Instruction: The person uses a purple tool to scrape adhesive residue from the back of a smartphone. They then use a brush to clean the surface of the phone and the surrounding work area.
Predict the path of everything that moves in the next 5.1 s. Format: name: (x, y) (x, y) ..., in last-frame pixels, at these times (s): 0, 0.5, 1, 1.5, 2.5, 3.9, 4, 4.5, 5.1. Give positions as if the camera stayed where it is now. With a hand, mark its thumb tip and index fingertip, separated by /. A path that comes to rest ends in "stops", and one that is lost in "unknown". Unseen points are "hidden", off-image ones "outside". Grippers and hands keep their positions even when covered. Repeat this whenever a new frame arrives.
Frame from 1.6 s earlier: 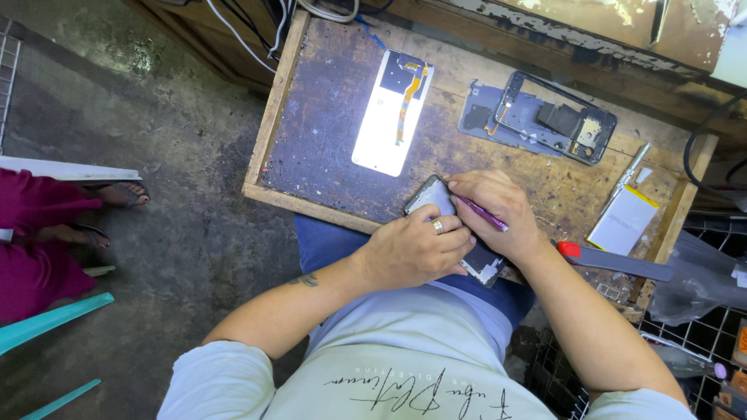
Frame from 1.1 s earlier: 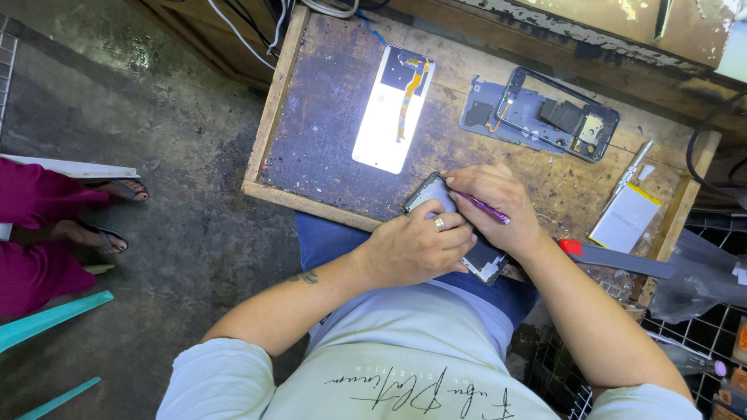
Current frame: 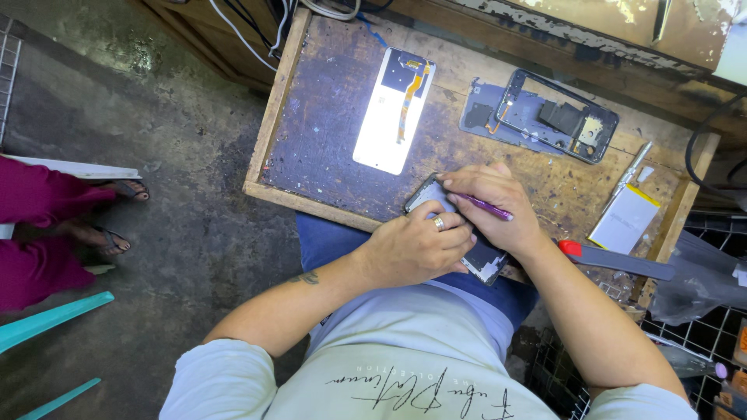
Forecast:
purple scraping tool: (482, 205) (454, 208) (450, 208) (483, 212) (470, 211) (491, 244) stops
right hand: (456, 196)/(452, 185) (440, 189)/(430, 170) (437, 188)/(426, 171) (461, 194)/(460, 182) (458, 193)/(460, 181) (470, 234)/(463, 209) (469, 233)/(463, 208) (467, 230)/(462, 206) (467, 226)/(458, 203)

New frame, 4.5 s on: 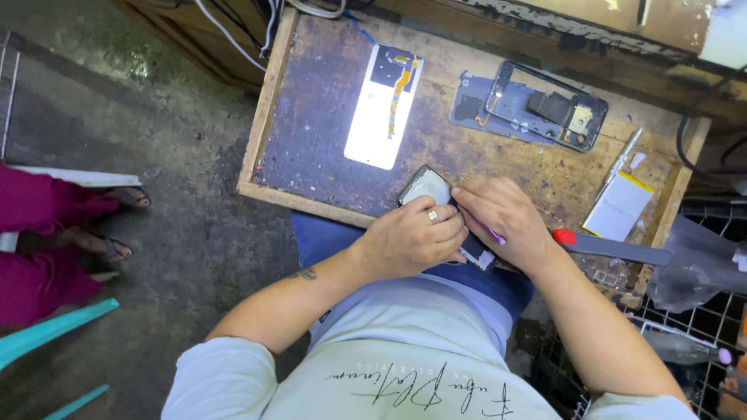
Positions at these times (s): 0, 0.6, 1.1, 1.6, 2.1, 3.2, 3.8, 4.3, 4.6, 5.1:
purple scraping tool: (489, 230) (492, 232) (479, 218) (483, 226) (475, 216) (480, 192) (485, 188) (483, 198) (554, 214) (564, 207)
right hand: (465, 222)/(459, 198) (465, 218)/(455, 195) (461, 212)/(447, 187) (457, 210)/(444, 182) (452, 202)/(443, 179) (458, 173)/(463, 164) (463, 169)/(464, 158) (463, 178)/(467, 164) (529, 188)/(535, 178) (555, 222)/(575, 222)

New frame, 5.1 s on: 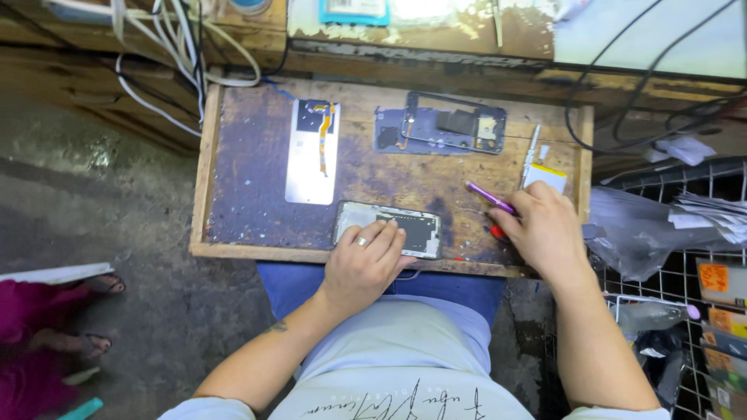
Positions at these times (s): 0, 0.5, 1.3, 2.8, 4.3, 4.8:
purple scraping tool: (493, 199) (485, 203) (566, 175) (526, 175) stops
right hand: (496, 214)/(514, 210) (483, 216)/(500, 226) (554, 191)/(563, 203) outside outside (452, 216)/(457, 190)

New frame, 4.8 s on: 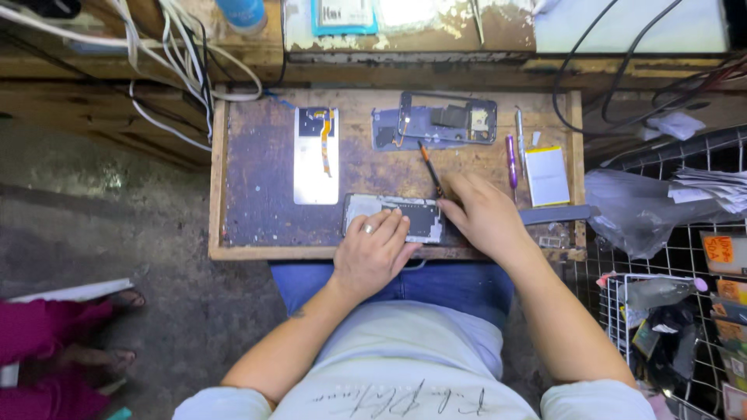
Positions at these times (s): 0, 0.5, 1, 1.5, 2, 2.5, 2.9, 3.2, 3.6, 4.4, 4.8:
opened smartphone body: (393, 219) (397, 221) (399, 226) (399, 227) (399, 226) (397, 226) (397, 226) (399, 226) (401, 230) (403, 236) (401, 229)
purple scraping tool: (511, 163) (511, 163) (511, 163) (511, 163) (511, 163) (511, 163) (511, 163) (511, 163) (506, 157) (539, 180) (475, 246)
small black brush with orange handle tip: (434, 175) (610, 242) (470, 233) (422, 209) (376, 189) (395, 188) (379, 195) (376, 195) (511, 153) (577, 196) (505, 238)
left hand: (416, 246)/(406, 219) (418, 251)/(409, 224) (420, 257)/(412, 228) (421, 256)/(411, 228) (420, 256)/(412, 231) (420, 256)/(410, 228) (419, 255)/(412, 230) (420, 254)/(411, 230) (420, 263)/(413, 233) (430, 269)/(409, 219) (443, 261)/(413, 214)
right hand: (445, 205)/(447, 181) (601, 238)/(605, 225) (498, 251)/(476, 226) (455, 225)/(426, 202) (408, 206)/(382, 183) (421, 199)/(401, 183) (408, 203)/(384, 187) (402, 200)/(377, 188) (504, 160)/(508, 151) (531, 188)/(534, 175) (473, 252)/(479, 230)

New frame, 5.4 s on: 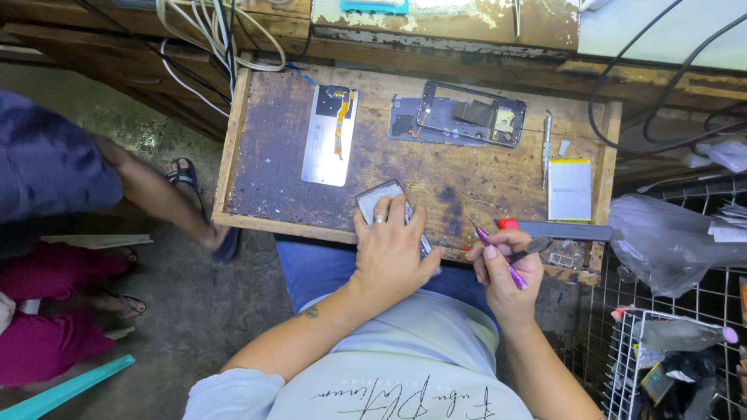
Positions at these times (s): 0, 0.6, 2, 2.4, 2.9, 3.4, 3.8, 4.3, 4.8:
opened smartphone body: (399, 228) (398, 218) (396, 225) (397, 226) (395, 227) (395, 217) (411, 199) stops
purple scraping tool: (500, 257) (497, 276) (453, 274) (453, 277) (455, 274) (459, 280) (462, 270) stops
small black brush with orange handle tip: (529, 249) hidden (432, 260) (434, 265) (436, 258) (439, 268) (443, 259) stops
left hand: (441, 254)/(420, 209) (392, 257)/(417, 239) (413, 253)/(417, 211) (413, 253)/(417, 210) (412, 254)/(416, 214) (412, 248)/(422, 213) (417, 228)/(434, 199) (419, 226)/(424, 202) (419, 227)/(425, 203)
right hand: (491, 251)/(496, 239) (475, 258)/(485, 245) (442, 262)/(447, 242) (444, 265)/(448, 242) (444, 261)/(448, 242) (451, 263)/(454, 244) (454, 256)/(462, 240) (452, 256)/(459, 237) (455, 249)/(460, 236)

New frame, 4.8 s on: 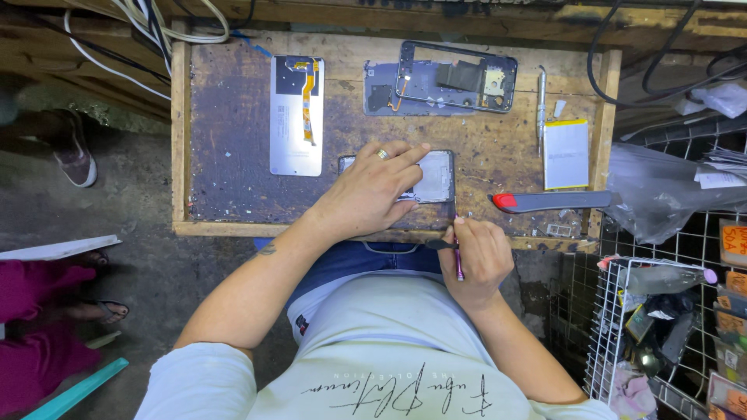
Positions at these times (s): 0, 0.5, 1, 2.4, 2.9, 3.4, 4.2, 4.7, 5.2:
purple scraping tool: (458, 257) (457, 256) (460, 256) (457, 243) (458, 234) (460, 233) (459, 214) (461, 205) (471, 228)
small black brush with orange handle tip: (440, 244) (440, 245) (441, 245) (440, 224) (439, 214) (439, 213) (439, 192) (443, 182) (456, 219)
right hand: (451, 229)/(456, 216) (451, 230)/(457, 218) (453, 228)/(459, 221) (450, 224)/(457, 212) (446, 222)/(455, 204) (446, 204)/(453, 188) (448, 194)/(453, 180) (450, 189)/(455, 178) (460, 209)/(467, 200)

